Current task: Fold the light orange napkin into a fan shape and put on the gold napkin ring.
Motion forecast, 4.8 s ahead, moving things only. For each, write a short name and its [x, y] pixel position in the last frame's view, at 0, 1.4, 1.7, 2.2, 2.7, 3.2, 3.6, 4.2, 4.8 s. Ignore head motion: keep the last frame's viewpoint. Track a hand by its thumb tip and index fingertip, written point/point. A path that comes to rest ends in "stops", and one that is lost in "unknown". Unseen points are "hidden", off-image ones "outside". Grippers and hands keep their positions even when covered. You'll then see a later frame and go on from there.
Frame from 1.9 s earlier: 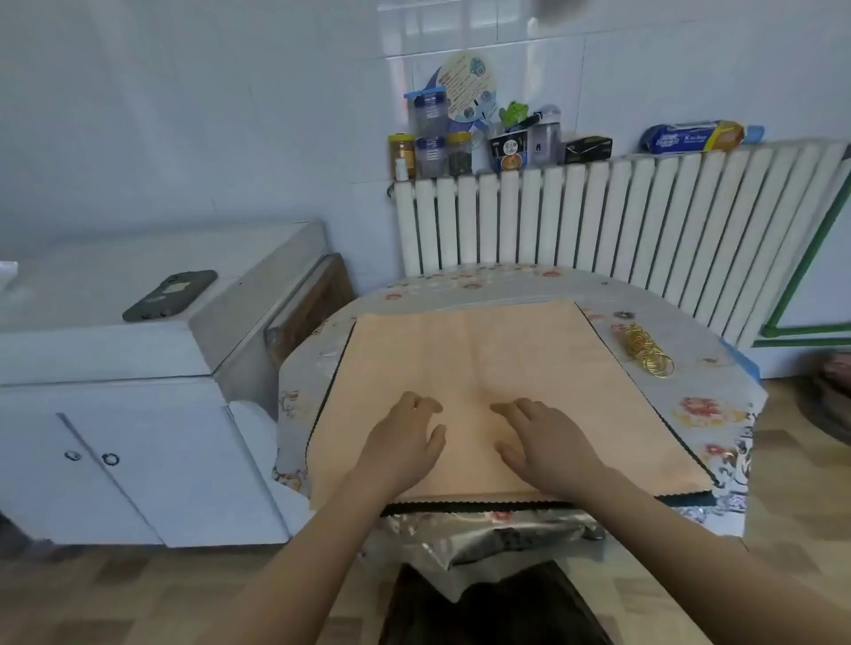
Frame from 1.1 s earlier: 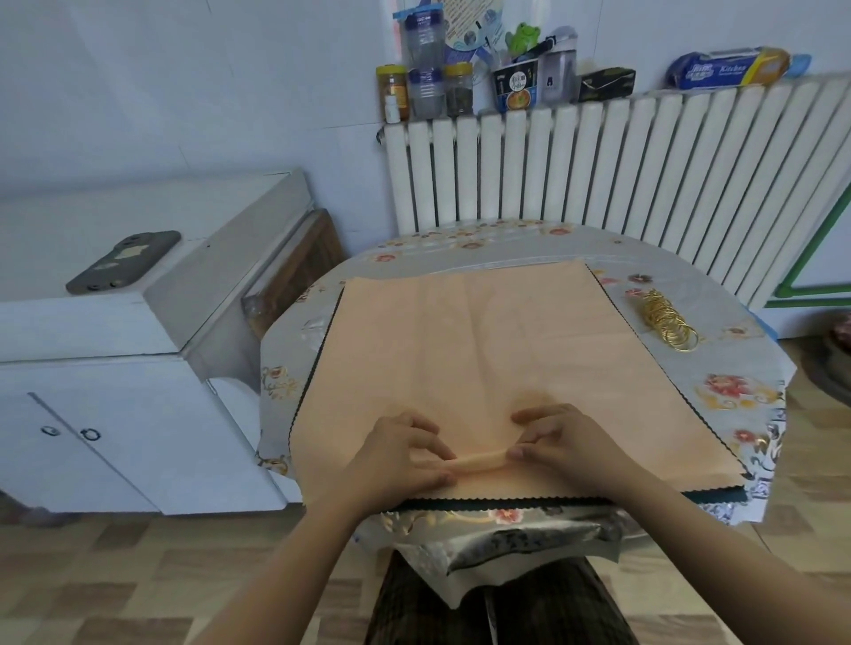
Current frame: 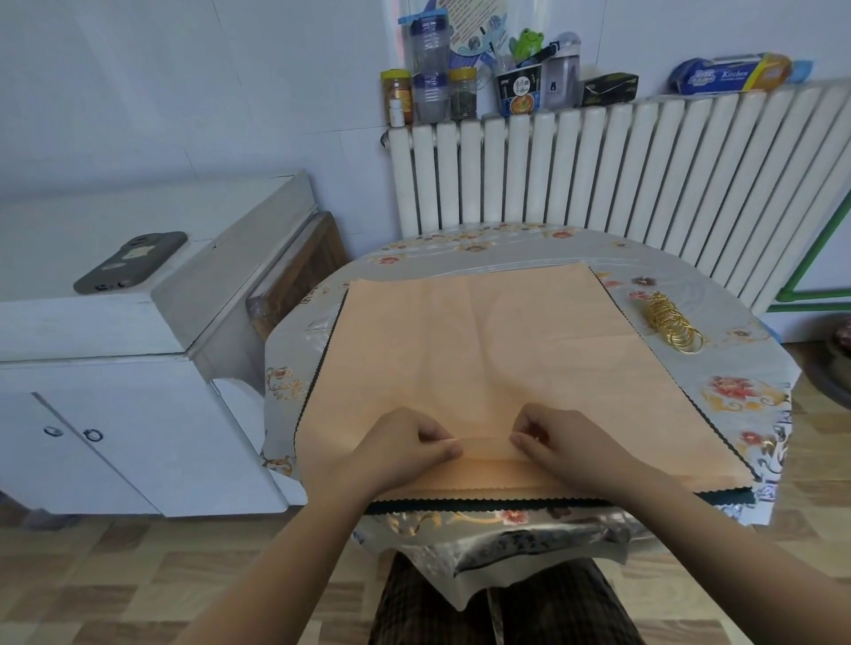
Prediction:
light orange cloth napkin: [489, 372] [466, 375] [465, 369] [484, 365] [492, 370] [496, 364] [487, 349] [496, 355] [485, 352]
left hand: [462, 443]/[458, 444] [409, 306]/[413, 312] [406, 318]/[408, 320] [480, 323]/[476, 312] [492, 330]/[477, 311] [490, 331]/[482, 320] [503, 373]/[497, 345] [498, 375]/[493, 346] [392, 383]/[388, 368]
right hand: [511, 432]/[514, 437] [500, 317]/[503, 318] [494, 316]/[499, 316] [492, 324]/[499, 320] [534, 319]/[542, 306] [531, 317]/[529, 311] [504, 379]/[505, 383] [526, 359]/[524, 330] [465, 373]/[463, 343]

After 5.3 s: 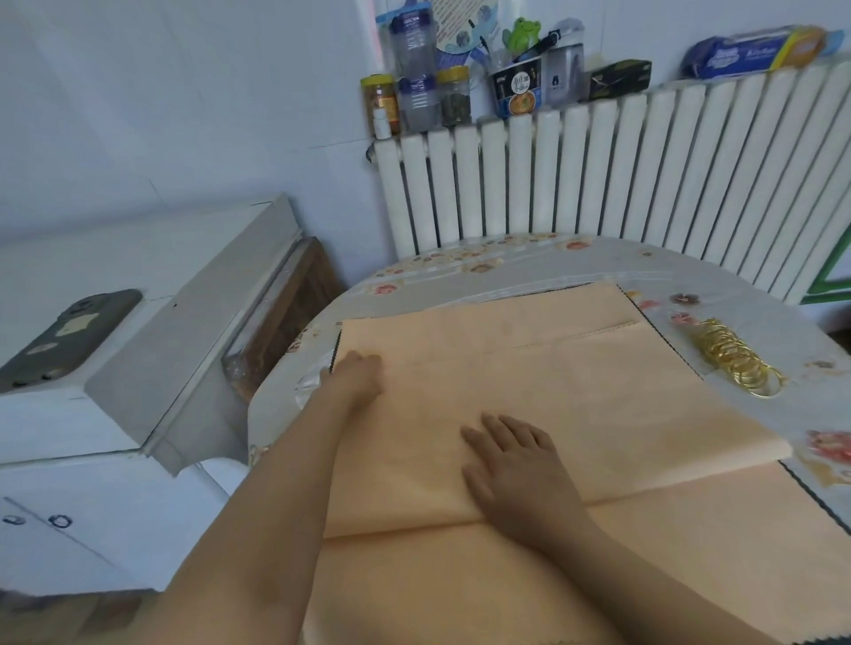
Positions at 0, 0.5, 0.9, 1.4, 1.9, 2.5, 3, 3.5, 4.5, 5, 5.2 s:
light orange cloth napkin: [512, 415] [534, 413] [561, 421] [558, 423] [547, 424] [549, 420] [543, 428] [538, 430] [530, 442] stops
left hand: [371, 383]/[379, 363] [404, 397]/[395, 393] [498, 452]/[507, 449] [449, 469]/[441, 427] [449, 471]/[443, 428] [506, 392]/[498, 362] [505, 388]/[497, 358] [505, 387]/[497, 355] [520, 393]/[512, 363] [519, 395]/[514, 366] [520, 398]/[513, 371]
right hand: [467, 468]/[468, 445] [484, 447]/[472, 415] [499, 423]/[488, 449] [506, 456]/[495, 442] [532, 491]/[523, 480] [549, 497]/[531, 477] [567, 386]/[555, 374] [586, 334]/[588, 337] [541, 460]/[534, 458] [537, 509]/[537, 505] [537, 506]/[541, 511]

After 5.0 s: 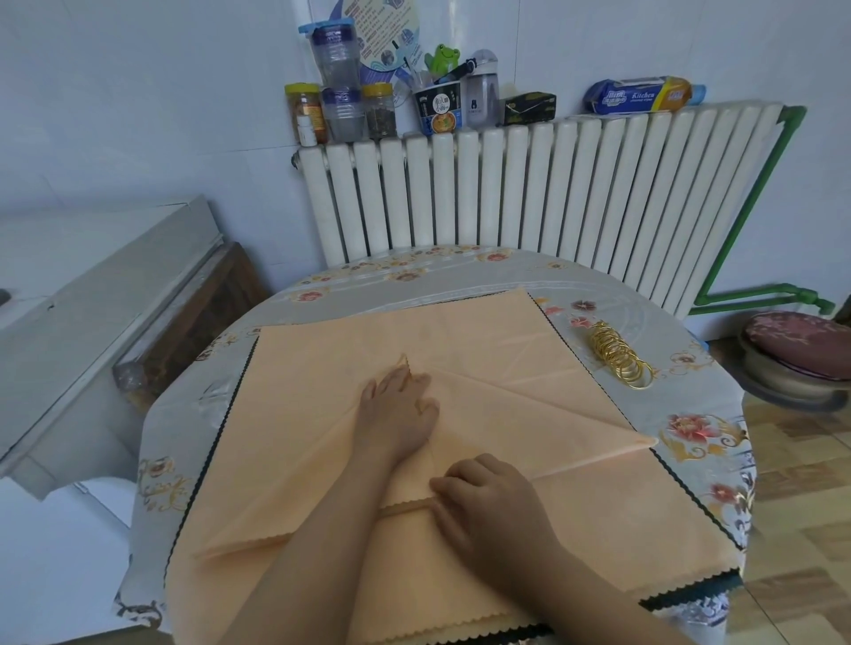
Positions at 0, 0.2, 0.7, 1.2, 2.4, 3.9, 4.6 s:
light orange cloth napkin: [439, 443] [438, 444] [427, 443] [422, 450] [451, 441] [457, 449] [453, 438]
left hand: [430, 395]/[428, 368] [431, 397]/[426, 372] [385, 519]/[381, 511] [363, 496]/[364, 494] [402, 419]/[393, 389] [445, 508]/[450, 486] [470, 489]/[459, 482]
right hand: [434, 501]/[437, 499] [434, 498]/[441, 504] [440, 494]/[449, 503] [445, 519]/[451, 515] [433, 510]/[430, 488] [491, 515]/[481, 512] [559, 498]/[554, 488]

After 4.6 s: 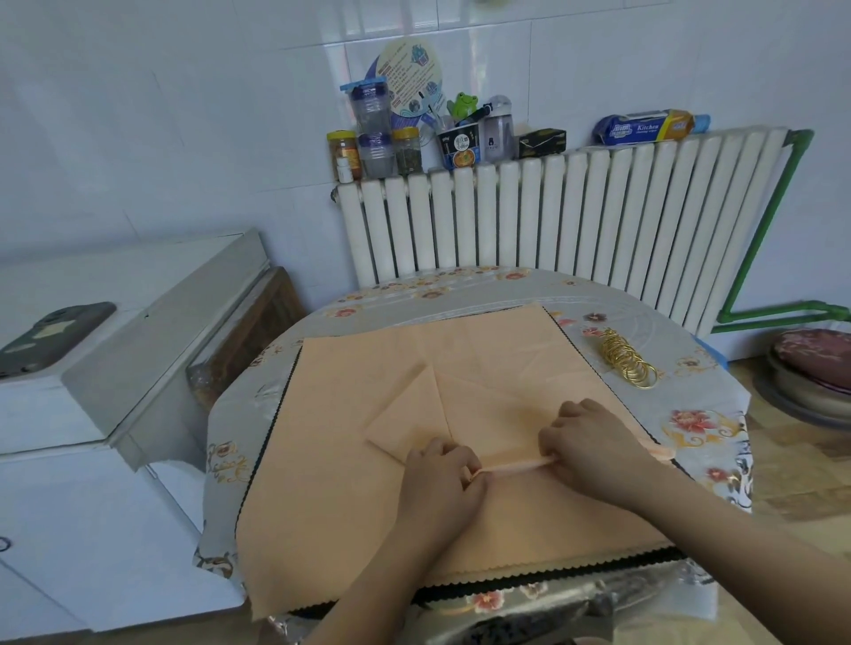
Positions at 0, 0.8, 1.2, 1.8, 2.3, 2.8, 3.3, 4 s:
light orange cloth napkin: [472, 423] [443, 418] [445, 422] [446, 416] [448, 417] [450, 451] [464, 464] [453, 451]
left hand: [487, 465]/[478, 462] [472, 469]/[480, 443] [469, 469]/[478, 450] [463, 455]/[476, 443] [450, 454]/[469, 452] [509, 483]/[505, 456] [444, 450]/[441, 413] [450, 531]/[452, 503]
right hand: [567, 476]/[561, 466] [451, 380]/[444, 360] [462, 378]/[468, 371] [486, 442]/[484, 432] [463, 494]/[466, 492] [539, 495]/[529, 488] [521, 498]/[504, 487] [512, 493]/[522, 494]

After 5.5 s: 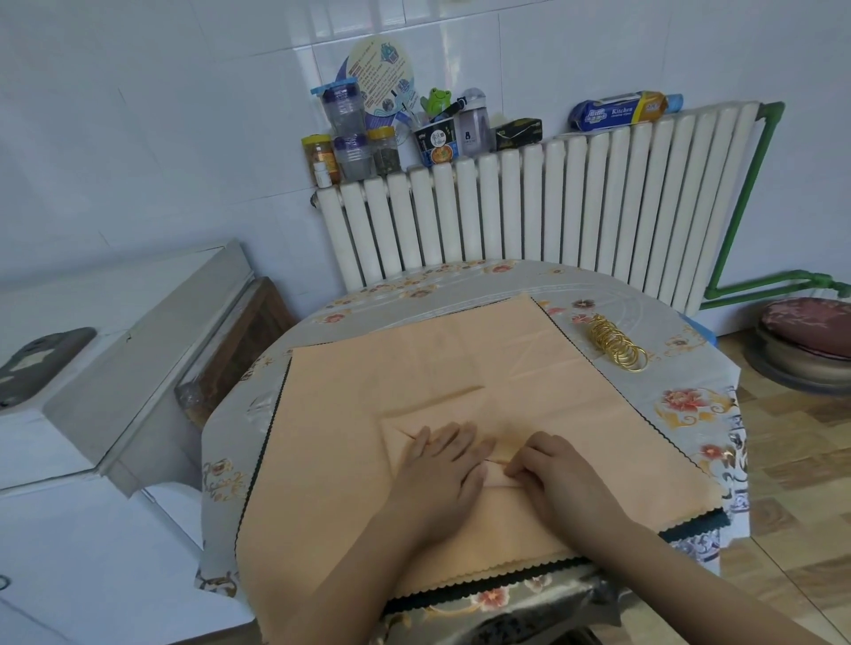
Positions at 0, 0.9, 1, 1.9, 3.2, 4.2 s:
light orange cloth napkin: [452, 439] [456, 445] [465, 449] [467, 453] [465, 461] [463, 467]
left hand: [483, 459]/[493, 429] [487, 425]/[499, 431] [494, 415]/[527, 415] [485, 449]/[488, 444] [475, 458]/[477, 434] [467, 471]/[473, 431]
right hand: [517, 476]/[512, 480] [522, 485]/[528, 484] [522, 487]/[529, 485] [521, 482]/[527, 466] [523, 480]/[508, 463] [493, 464]/[502, 435]

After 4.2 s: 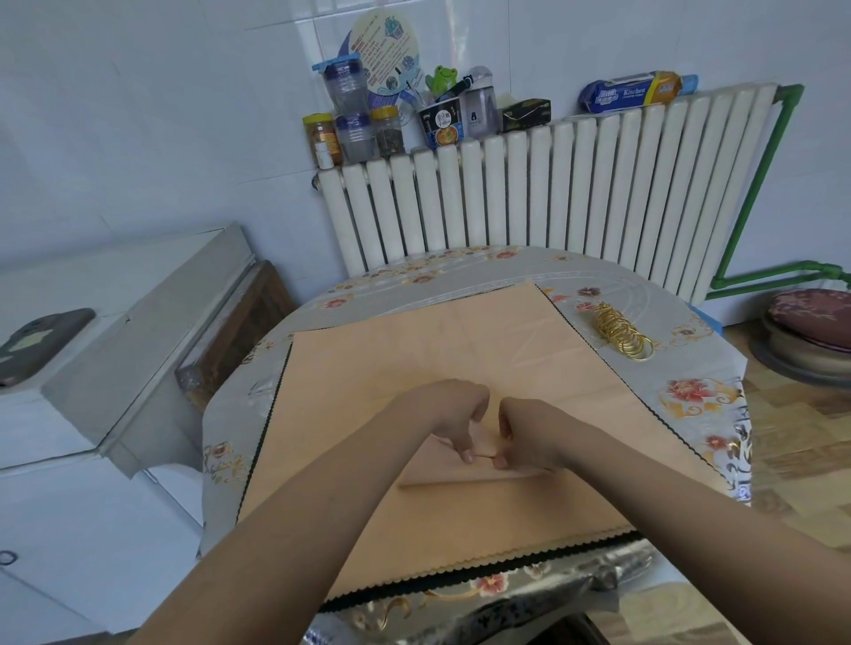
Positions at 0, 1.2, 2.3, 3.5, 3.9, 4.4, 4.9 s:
light orange cloth napkin: [463, 455] [437, 444] [429, 456] [410, 458] [409, 456] [430, 466] [432, 457]
left hand: [467, 459]/[474, 419] [421, 483]/[423, 474] [398, 458]/[390, 449] [374, 438]/[373, 442] [364, 431]/[372, 426] [420, 467]/[434, 432] [417, 454]/[427, 439]
right hand: [493, 452]/[502, 423] [485, 471]/[489, 462] [476, 460]/[455, 452] [459, 467]/[437, 457] [458, 474]/[437, 470] [456, 466]/[440, 450] [447, 460]/[442, 450]

